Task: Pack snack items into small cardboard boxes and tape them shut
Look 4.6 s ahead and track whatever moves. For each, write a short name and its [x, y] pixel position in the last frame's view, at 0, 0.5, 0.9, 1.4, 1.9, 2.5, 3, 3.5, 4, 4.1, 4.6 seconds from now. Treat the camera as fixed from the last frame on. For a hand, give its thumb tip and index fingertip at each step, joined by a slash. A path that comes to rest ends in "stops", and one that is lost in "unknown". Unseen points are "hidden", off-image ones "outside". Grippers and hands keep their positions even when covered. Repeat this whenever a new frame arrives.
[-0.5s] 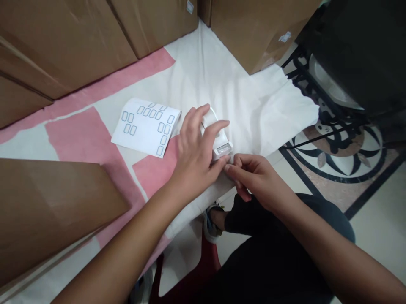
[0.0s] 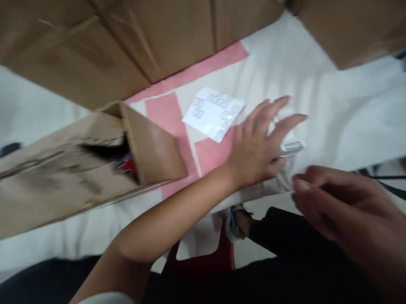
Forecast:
small brown cardboard box: [89, 165] [89, 165] [114, 165] [104, 232] [131, 218] [121, 221] [143, 214] [149, 206] [140, 200] [141, 198] [108, 229]
strip of clear tape: [258, 190] hidden hidden outside outside outside hidden outside hidden hidden outside
left hand: [290, 156]/[296, 120] [138, 282]/[145, 253] [16, 219]/[19, 166] outside/[41, 236] [5, 195]/[63, 179] outside/[20, 178] outside/[35, 169] [17, 196]/[37, 163] [4, 245]/[54, 191] [13, 244]/[62, 192] outside/[18, 202]

